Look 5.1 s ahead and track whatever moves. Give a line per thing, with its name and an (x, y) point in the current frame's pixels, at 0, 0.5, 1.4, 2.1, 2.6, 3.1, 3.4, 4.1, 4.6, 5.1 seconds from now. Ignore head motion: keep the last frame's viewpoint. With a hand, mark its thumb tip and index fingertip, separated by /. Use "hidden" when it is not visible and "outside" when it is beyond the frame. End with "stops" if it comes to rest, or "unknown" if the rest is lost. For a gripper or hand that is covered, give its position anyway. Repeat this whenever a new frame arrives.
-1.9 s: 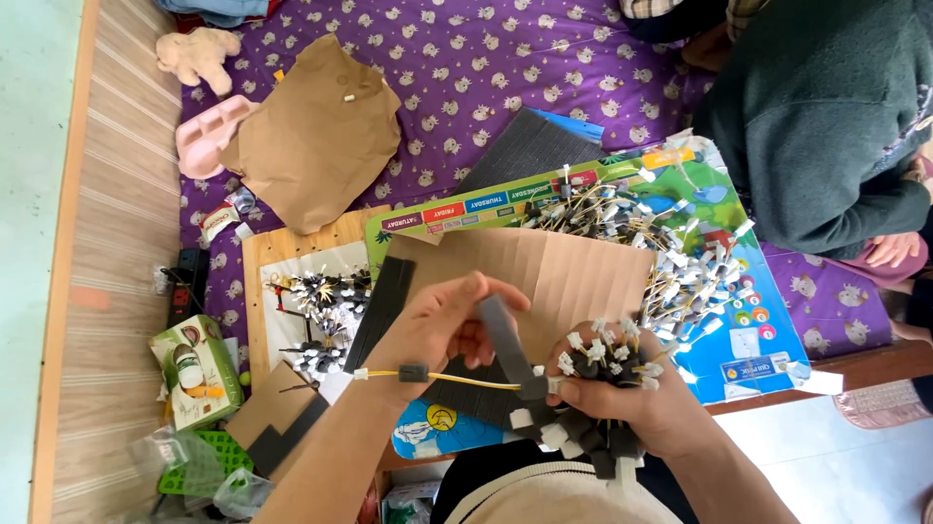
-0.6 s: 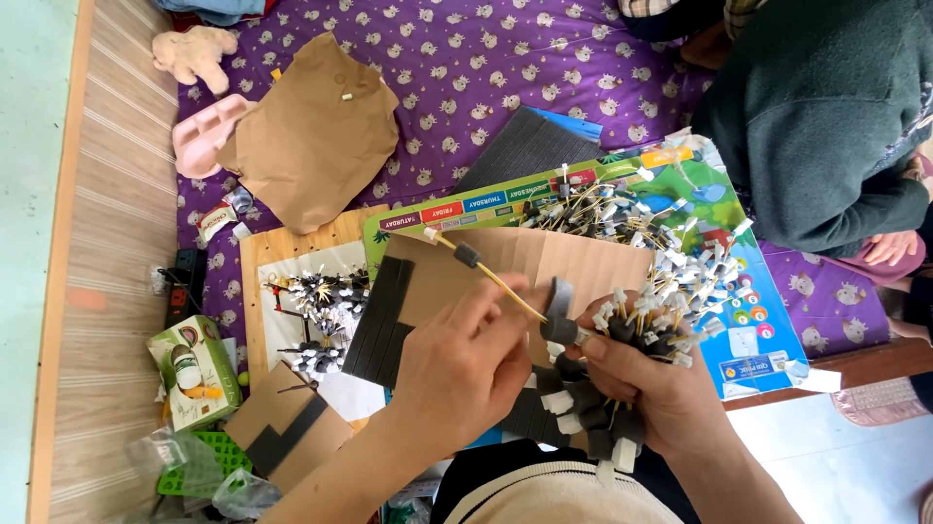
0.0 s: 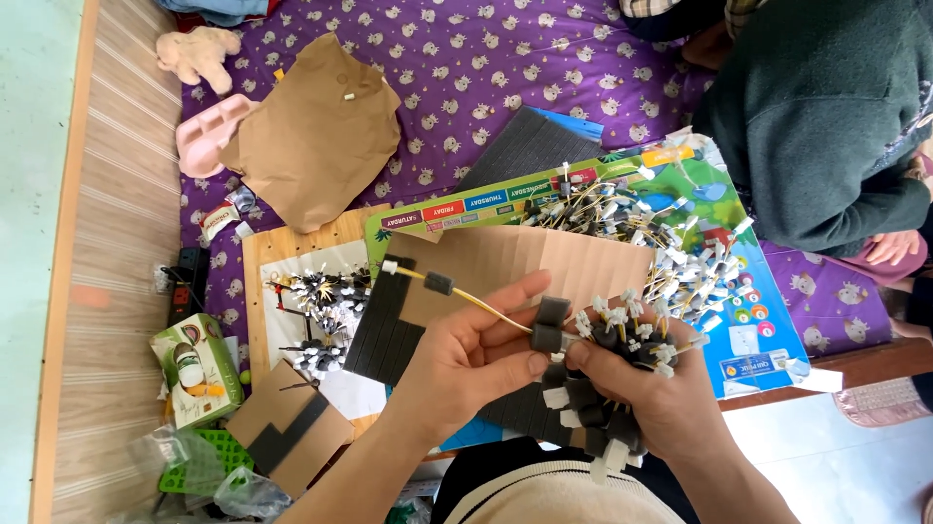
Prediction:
bundle of foam-wrapped wires: (612, 378) (605, 387) (700, 366) (631, 406) (626, 428) (699, 430) (629, 424) (561, 401) (558, 391) (556, 389)
large brown backing sheet with black foam strips: (500, 317) (500, 317) (500, 317) (500, 317) (500, 317) (500, 317) (500, 317) (522, 338) (514, 339) (513, 334)
yellow wire with white connectors: (478, 303) (459, 346) hidden hidden hidden hidden hidden hidden hidden hidden
dark grey foam strip: (550, 326) (546, 347) hidden hidden hidden hidden hidden hidden hidden hidden
yellow wire with white connectors: hidden hidden (604, 342) (592, 337) (599, 360) (634, 359) (561, 355) (517, 330) (511, 324) (511, 321)
left hand: (545, 366)/(549, 281) (554, 374)/(553, 322) (561, 313)/(554, 335) (584, 347)/(581, 351) (615, 305)/(624, 320) (599, 262)/(602, 262) (512, 360)/(507, 317) (429, 310)/(413, 278) (408, 307)/(417, 288) (414, 319)/(413, 309)
right hand: (573, 350)/(590, 337) (575, 336)/(568, 347) (677, 316)/(685, 300) (593, 367)/(594, 375) (587, 431)/(583, 413) (653, 415)/(667, 415) (587, 403)/(586, 396) (529, 374)/(519, 370) (531, 368)/(523, 367) (530, 365)/(528, 363)

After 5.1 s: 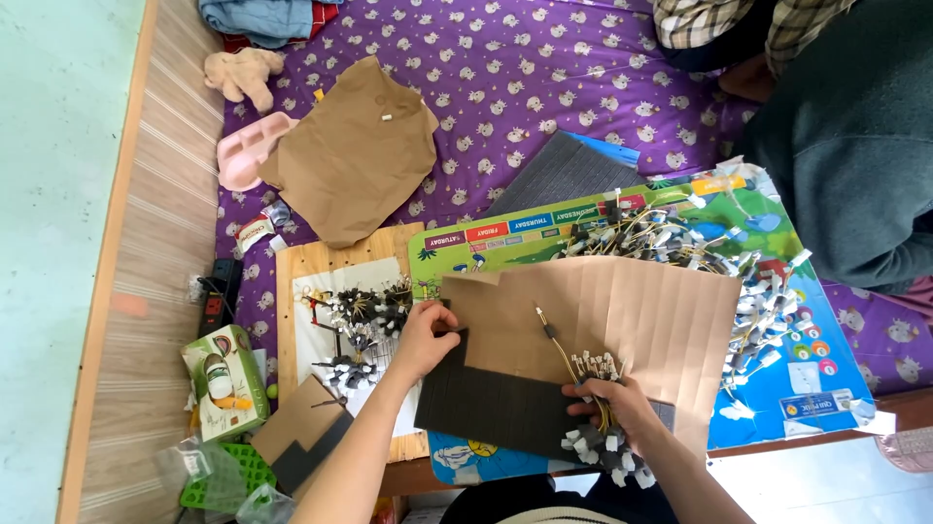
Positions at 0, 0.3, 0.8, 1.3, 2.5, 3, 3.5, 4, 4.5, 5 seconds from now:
bundle of foam-wrapped wires: (605, 416) (603, 417) (606, 417) (604, 414) (498, 344) (500, 344) (561, 378) (643, 397) (693, 412) (726, 418)
large brown backing sheet with black foam strips: (577, 358) (576, 361) (580, 358) (583, 358) (586, 357) (597, 360) (586, 358) (572, 356) stops
yellow wire with white connectors: (557, 344) (556, 345) (559, 345) (557, 342) (473, 292) (472, 286) (530, 301) (618, 300) (651, 315) (644, 338)
dark grey foam strip: hidden hidden hidden hidden hidden hidden (506, 342) (558, 360) (606, 387) (622, 348)
left hand: (456, 337)/(456, 327) (451, 324)/(461, 309) (463, 309)/(469, 308) (464, 306)/(471, 305) (465, 314)/(461, 306) (458, 307)/(462, 302) (456, 306)/(462, 285) (467, 319)/(471, 295) (617, 374)/(609, 389) (642, 325)/(642, 339)
right hand: (578, 390)/(574, 388) (577, 392)/(574, 387) (580, 390)/(576, 385) (578, 389)/(575, 382) (476, 322)/(480, 316) (475, 322)/(477, 314) (539, 344)/(529, 332) (636, 360)/(593, 340) (666, 373)/(632, 355) (679, 388)/(672, 389)

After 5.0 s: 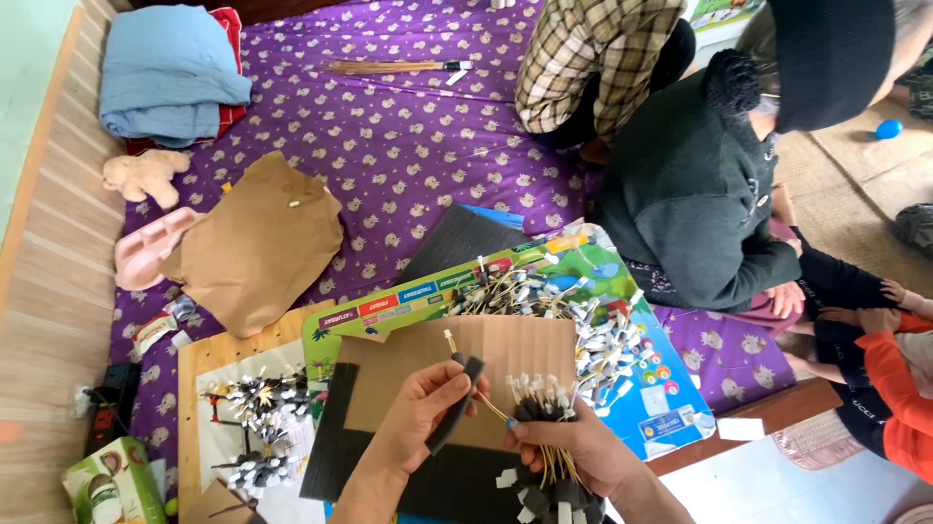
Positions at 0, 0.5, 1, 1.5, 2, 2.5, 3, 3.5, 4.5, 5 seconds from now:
bundle of foam-wrapped wires: (551, 451) (576, 407) (571, 411) (576, 416) (578, 409) (569, 427) (574, 429) (574, 441) (586, 411) (577, 423)
yellow wire with white connectors: (481, 390) (510, 340) (499, 340) (511, 347) (509, 341) (504, 353) (479, 354) (466, 411) (510, 336) (465, 352)
dark grey foam strip: (455, 403) (489, 386) (510, 377) (520, 375) (528, 368) (527, 381) (508, 386) (500, 394) (536, 366) (522, 364)
left hand: (470, 380)/(471, 392) (496, 368)/(502, 382) (514, 368)/(513, 392) (520, 374)/(516, 398) (531, 367)/(533, 388) (533, 371)/(520, 401) (511, 396)/(517, 389) (490, 353)/(494, 342) (502, 394)/(528, 391) (526, 404)/(527, 343)
right hand: (511, 431)/(511, 433) (546, 371)/(544, 363) (537, 375)/(533, 368) (544, 378)/(543, 374) (545, 376)/(540, 371) (532, 394)/(538, 393) (540, 393)/(534, 386) (531, 437)/(535, 419) (556, 371)/(553, 369) (538, 395)/(541, 382)

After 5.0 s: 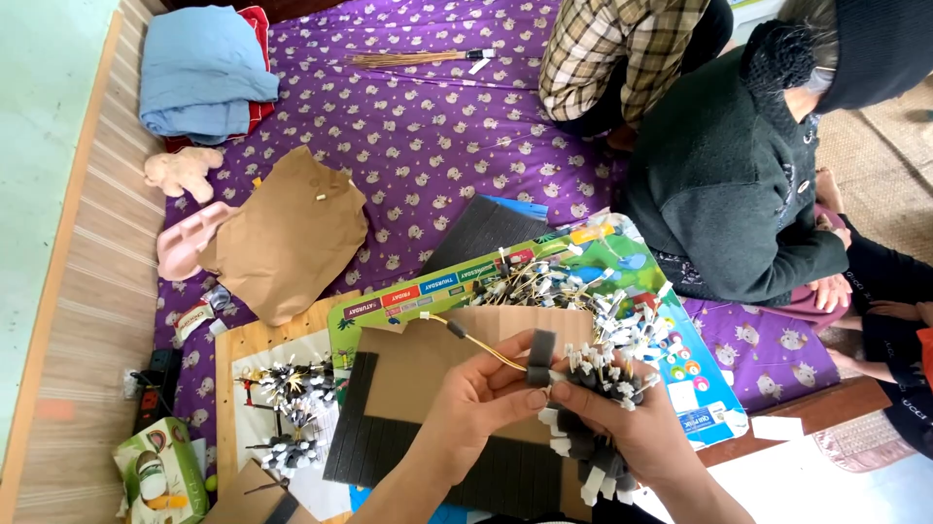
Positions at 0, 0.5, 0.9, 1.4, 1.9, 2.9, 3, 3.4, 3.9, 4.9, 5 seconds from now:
bundle of foam-wrapped wires: (598, 419) (594, 420) (593, 424) (580, 434) (612, 442) (704, 421) (666, 422) (535, 462) (499, 469) (463, 465) (466, 464)
large brown backing sheet with black foam strips: (464, 405) (464, 405) (464, 405) (464, 405) (464, 405) (464, 405) (464, 405) (464, 405) (482, 412) (447, 413) (447, 413)
yellow wire with white connectors: (483, 345) (477, 353) (471, 406) (462, 406) hidden hidden hidden hidden hidden hidden hidden
dark grey foam strip: (541, 358) (536, 373) (538, 387) hidden hidden hidden hidden hidden hidden hidden hidden
yellow wire with white connectors: hidden hidden hidden hidden hidden (592, 348) (557, 370) (461, 433) (448, 402) (410, 383) (411, 382)
left hand: (543, 399)/(546, 338) (535, 395)/(527, 341) (544, 408)/(537, 357) (539, 396)/(538, 390) (589, 441)/(583, 449) (557, 343)/(569, 349) (519, 365)/(530, 367) (416, 410)/(427, 417) (364, 384)/(371, 374) (394, 418)/(389, 356) (400, 410)/(381, 351)
right hand: (558, 390)/(561, 377) (555, 381)/(560, 397) (559, 372)/(552, 397) (543, 378)/(549, 403) (567, 395)/(563, 396) (669, 377)/(652, 353) (624, 385)/(610, 372) (500, 451)/(502, 448) (471, 432)/(465, 428) (440, 421)/(419, 413) (444, 422)/(439, 415)

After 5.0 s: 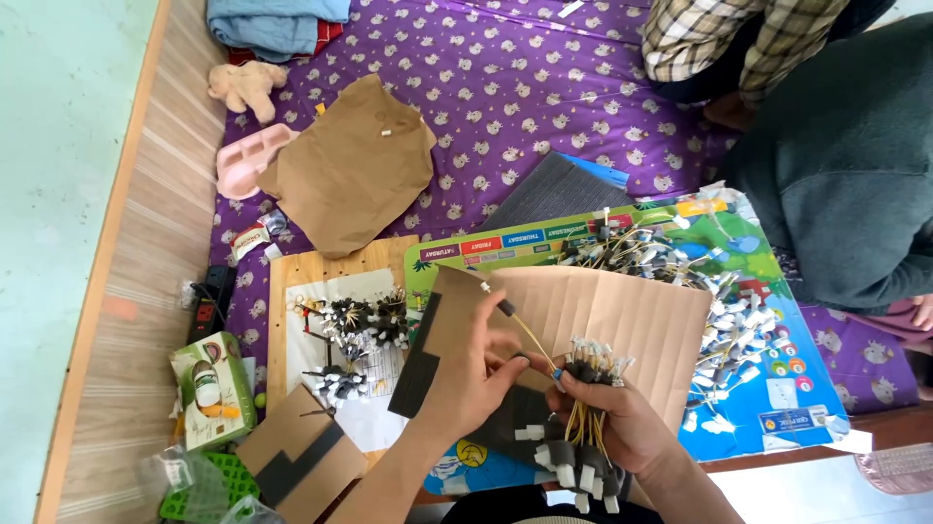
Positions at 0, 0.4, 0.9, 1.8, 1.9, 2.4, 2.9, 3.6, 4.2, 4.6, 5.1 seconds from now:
bundle of foam-wrapped wires: (585, 422) (611, 414) (619, 419) (616, 419) (616, 419) (603, 433) (638, 447) (651, 424) (667, 442) (656, 444) (653, 445)
yellow wire with white connectors: (526, 330) (560, 311) (532, 320) (538, 325) (543, 323) (531, 332) (510, 400) (564, 348) (550, 338) (540, 354) (522, 416)
dark grey foam strip: (513, 367) (511, 360) (549, 338) (566, 363) (566, 363) (559, 390) (554, 394) (619, 389) (610, 373) (595, 378) (598, 399)
left hand: (526, 357)/(505, 293) (511, 372)/(509, 379) (556, 350)/(554, 354) (571, 367)/(574, 386) (570, 367)/(572, 386) (569, 360)/(568, 382) (541, 357)/(559, 368) (614, 438)/(624, 429) (611, 410)/(611, 383) (602, 427)/(607, 365) (617, 434)/(623, 384)
right hand: (563, 376)/(554, 368) (590, 364)/(588, 355) (589, 375)/(586, 365) (582, 375)/(582, 369) (582, 375)/(582, 371) (561, 407)/(570, 395) (600, 428)/(601, 418) (615, 379)/(613, 377) (633, 406)/(631, 395) (614, 411)/(615, 398) (621, 391)/(619, 414)

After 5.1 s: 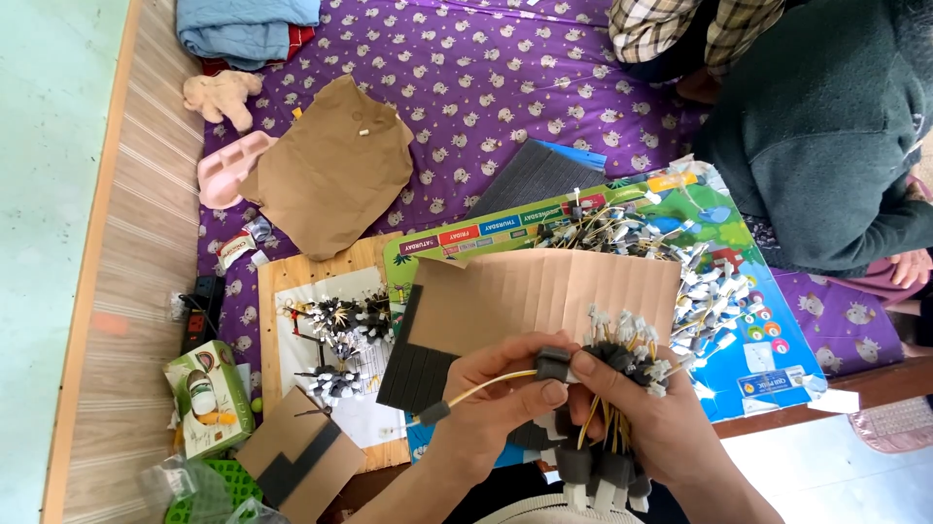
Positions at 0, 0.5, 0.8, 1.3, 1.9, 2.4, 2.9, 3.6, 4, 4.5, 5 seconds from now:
bundle of foam-wrapped wires: (609, 405) (610, 407) (600, 417) (612, 407) (604, 394) (846, 423) (815, 396) (580, 422) (567, 422) (563, 414) (583, 394)
yellow wire with white connectors: (481, 386) (474, 393) (455, 388) (477, 416) (555, 394) hidden hidden hidden hidden hidden hidden
dark grey foam strip: (553, 364) (549, 364) (537, 383) (553, 377) (585, 344) hidden hidden hidden hidden hidden hidden
yellow wire with white connectors: hidden hidden hidden hidden hidden hidden (708, 238) (510, 352) (520, 350) (516, 335) (538, 284)
dark grey foam strip: hidden hidden hidden hidden hidden hidden hidden hidden (388, 308) (374, 335) (504, 356)
left hand: (565, 393)/(572, 346) (558, 392)/(552, 326) (537, 349)/(556, 355) (562, 401)/(565, 358) (565, 400)/(535, 440) (670, 359)/(686, 368) (705, 239)/(711, 236) (423, 317)/(418, 286) (403, 316)/(400, 306) (358, 309)/(353, 297) (514, 349)/(517, 358)
right hand: (577, 356)/(578, 379) (578, 384)/(583, 371) (562, 406)/(570, 382) (578, 377)/(583, 372) (579, 357)/(557, 344) (832, 368)/(834, 370) (802, 349)/(792, 322) (544, 389)/(546, 386) (546, 391)/(540, 385) (539, 378)/(526, 373) (561, 345)/(556, 344)

